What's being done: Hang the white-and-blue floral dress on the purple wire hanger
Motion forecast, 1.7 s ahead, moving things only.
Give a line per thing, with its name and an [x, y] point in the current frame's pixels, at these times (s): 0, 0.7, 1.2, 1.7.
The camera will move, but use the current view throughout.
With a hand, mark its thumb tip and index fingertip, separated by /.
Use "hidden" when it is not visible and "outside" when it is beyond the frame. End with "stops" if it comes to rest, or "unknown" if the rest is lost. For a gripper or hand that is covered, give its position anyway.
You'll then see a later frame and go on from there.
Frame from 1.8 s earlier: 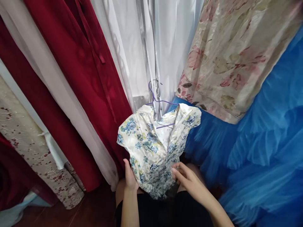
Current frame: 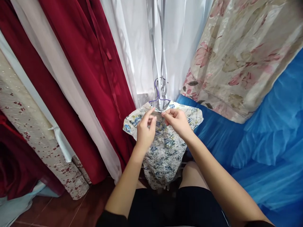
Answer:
white-and-blue floral dress: [162, 144] [170, 138] [168, 172] [190, 173]
right hand: [162, 113]/[165, 118] [163, 135]/[166, 140] [178, 153]/[168, 162] [205, 135]/[207, 137]

